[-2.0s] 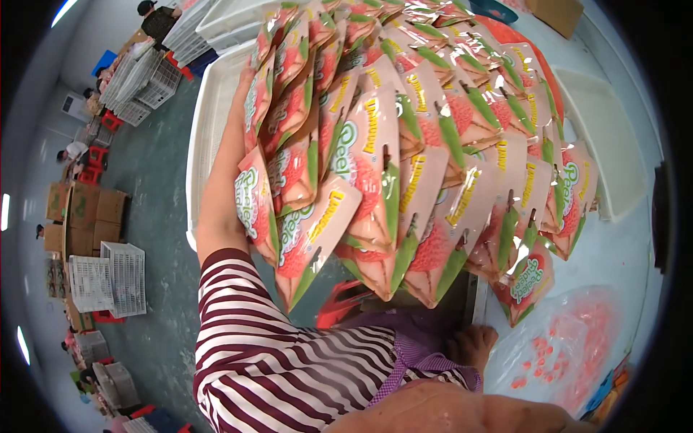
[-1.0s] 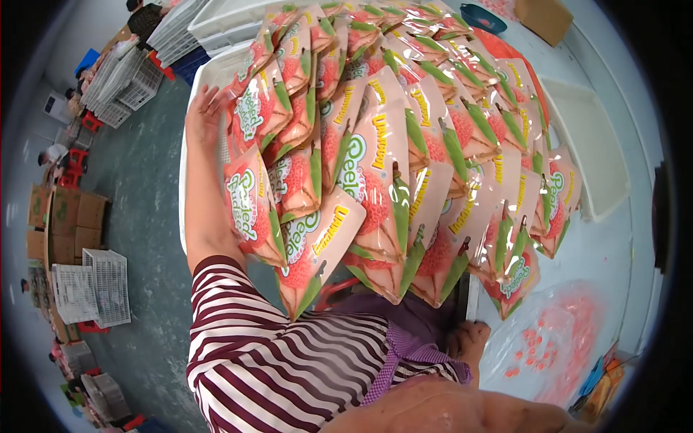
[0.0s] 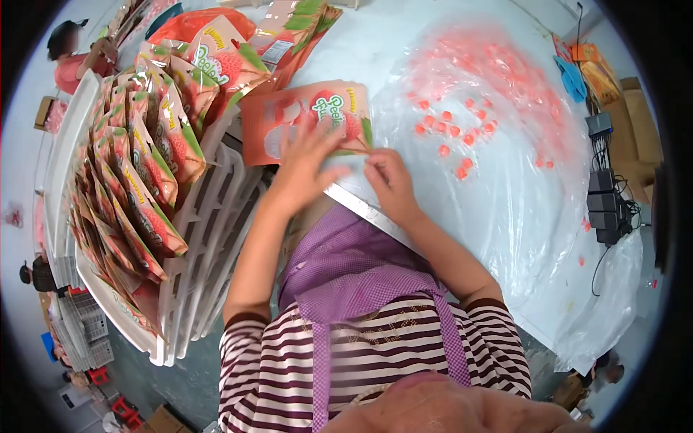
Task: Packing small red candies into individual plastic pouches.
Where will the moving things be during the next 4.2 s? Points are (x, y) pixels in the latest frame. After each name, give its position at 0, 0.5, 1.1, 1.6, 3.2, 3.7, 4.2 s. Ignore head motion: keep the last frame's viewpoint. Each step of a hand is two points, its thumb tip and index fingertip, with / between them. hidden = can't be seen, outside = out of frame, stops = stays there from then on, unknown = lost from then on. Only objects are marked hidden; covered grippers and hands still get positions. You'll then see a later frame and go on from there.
pink lychee-print candy pouch: (309, 122) (308, 131) (312, 137) (318, 137) (316, 153) (306, 152) (312, 151)
large clear plastic bag of red candies: (485, 119) (485, 119) (485, 119) (485, 119) (473, 121) (483, 127) (498, 135)
left hand: (343, 178)/(339, 138) (309, 165)/(312, 164) (336, 180)/(330, 166) (331, 164)/(327, 165) (334, 164)/(323, 161) (329, 161)/(324, 152) (330, 157)/(327, 147)
right hand: (362, 175)/(365, 166) (377, 154)/(373, 147) (360, 152)/(364, 158) (369, 165)/(378, 167) (548, 80)/(547, 82) unknown

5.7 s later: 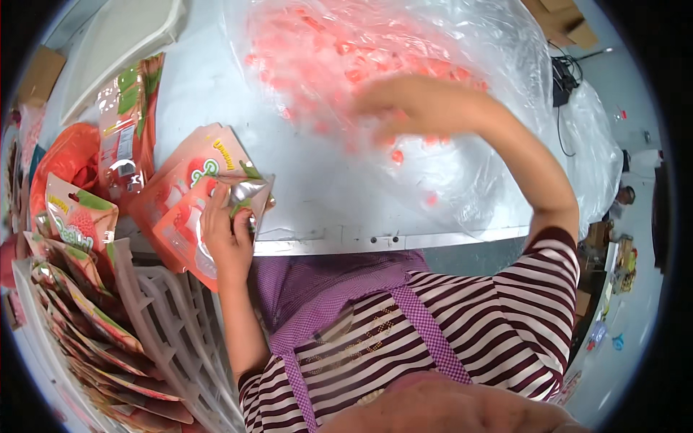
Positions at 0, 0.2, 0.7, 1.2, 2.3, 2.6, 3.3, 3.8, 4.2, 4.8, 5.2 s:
large clear plastic bag of red candies: (384, 70) (384, 70) (390, 47) (385, 55) (388, 85) stops
left hand: (242, 211)/(235, 209) (245, 204)/(238, 206) (242, 206)/(234, 206) (244, 204)/(236, 204) (249, 204)/(238, 203) (248, 206)/(238, 204) (245, 206)/(235, 205) (240, 205)/(231, 198) (240, 205)/(233, 204) (235, 203)/(226, 197) (239, 203)/(232, 202)
right hand: (374, 143)/(351, 114) (429, 222)/(420, 189) (374, 105)/(372, 84) (398, 142)/(395, 134) (394, 146)/(388, 125) (383, 35)/(388, 25) (375, 149)/(361, 121) (360, 157)/(344, 131) (434, 170)/(436, 140) (427, 183)/(433, 161) (407, 211)/(412, 196)

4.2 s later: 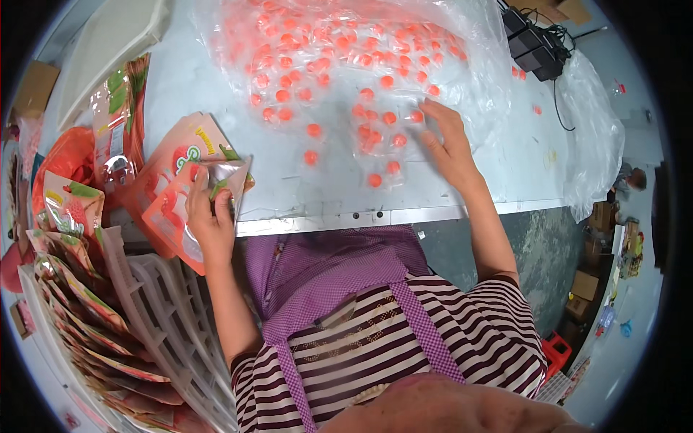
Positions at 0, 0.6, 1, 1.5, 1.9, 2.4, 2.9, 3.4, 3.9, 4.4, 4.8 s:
right hand: (416, 141)/(414, 110) (411, 155)/(414, 132) (390, 186)/(393, 169) (378, 145)/(380, 129) (386, 150)/(386, 134) (369, 144)/(369, 119) (372, 117)/(370, 95) (374, 147)/(366, 127) (327, 178)/(320, 159) (422, 95)/(423, 80) (405, 109)/(405, 94)

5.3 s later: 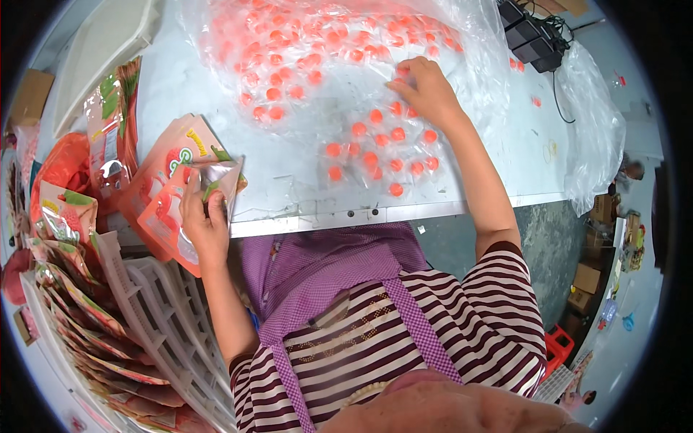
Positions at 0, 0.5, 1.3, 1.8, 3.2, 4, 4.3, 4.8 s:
pink lychee-print candy pouch: (188, 211) (187, 211) (187, 210) (187, 210) (248, 190) (252, 201) (246, 200) (253, 200)
handful of wrapped red candies: (375, 149) (375, 149) (373, 147) (372, 148) (381, 135) (313, 146) (302, 165) (300, 176)
left hand: (215, 192)/(208, 195) (212, 192)/(203, 188) (209, 195)/(202, 193) (208, 197)/(201, 194) (277, 196)/(273, 185) (285, 191)/(278, 179) (291, 188)/(288, 177) (290, 195)/(287, 187)
right hand: (394, 84)/(404, 67) (400, 139)/(393, 110) (385, 197)/(373, 137) (379, 192)/(375, 149) (392, 106)/(376, 98) (301, 147)/(303, 144) (295, 165)/(292, 155) (299, 172)/(293, 164)

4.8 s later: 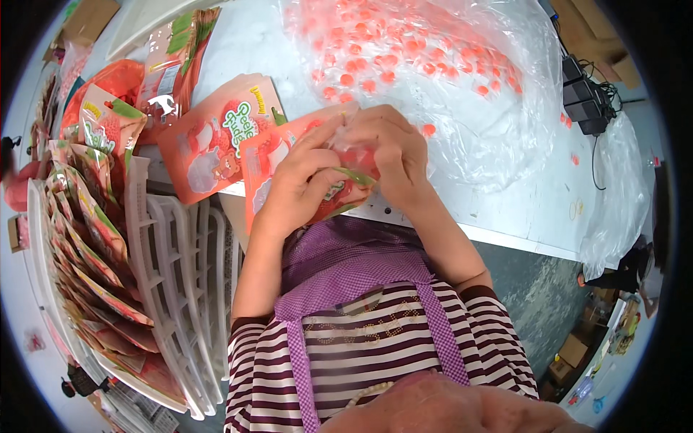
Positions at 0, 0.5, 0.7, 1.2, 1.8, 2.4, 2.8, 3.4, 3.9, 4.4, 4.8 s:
pink lychee-print candy pouch: (303, 169) (306, 205) (291, 171) (315, 173) (316, 179) (319, 182) (307, 184) (307, 197) (294, 209) (287, 246) (286, 286)
small handful of wrapped red candies: hidden (419, 155) (419, 155) (394, 182) (392, 205) (392, 147) (364, 151) (350, 161) (317, 167) hidden hidden
left hand: (339, 175)/(339, 166) (308, 191)/(300, 184) (277, 184)/(265, 176) (297, 184)/(292, 176) (328, 180)/(329, 176) (351, 185)/(354, 176) (341, 177)/(343, 172) (333, 176)/(331, 177) (309, 199)/(309, 199) (298, 246)/(293, 249) (290, 268)/(292, 277)
right hand: (364, 150)/(356, 144) (323, 218)/(305, 163) (421, 196)/(380, 123) (386, 189)/(388, 174) (385, 202)/(398, 197) (430, 116)/(397, 120) (375, 131)/(368, 125) (361, 163)/(349, 152) (328, 256)/(328, 193) (335, 250)/(312, 238) (326, 265)/(303, 258)

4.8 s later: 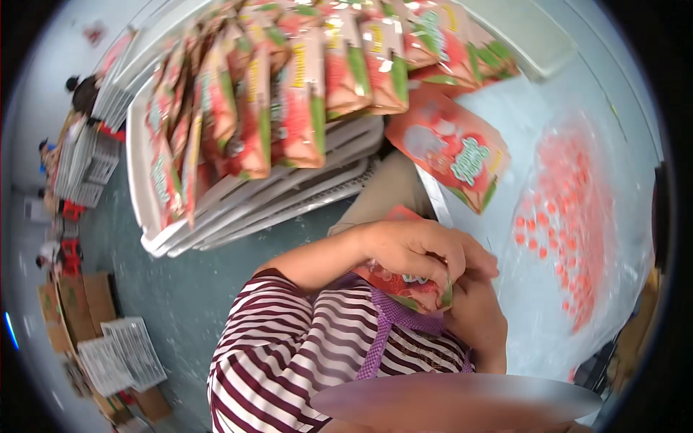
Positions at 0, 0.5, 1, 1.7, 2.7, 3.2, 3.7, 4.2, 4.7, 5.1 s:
pink lychee-print candy pouch: (409, 276) (403, 259) (415, 228) (391, 254) (395, 254) (402, 263) (384, 263) (394, 280) (104, 138) hidden
left hand: (449, 274)/(433, 278) (371, 246)/(390, 246) (377, 234)/(379, 220) (361, 244)/(359, 238) (384, 260)/(386, 247) (389, 265)/(397, 254) (368, 276)/(373, 257) (326, 293)/(347, 255) (121, 155)/(109, 141) (145, 167)/(125, 146)
right hand: (439, 293)/(437, 274) (441, 244)/(446, 225) (455, 221)/(461, 223) (454, 235)/(462, 234) (433, 249)/(435, 246) (425, 256)/(423, 256) (440, 252)/(430, 247) (463, 253)/(467, 229) (467, 217)/(468, 198) (448, 185)/(471, 156)

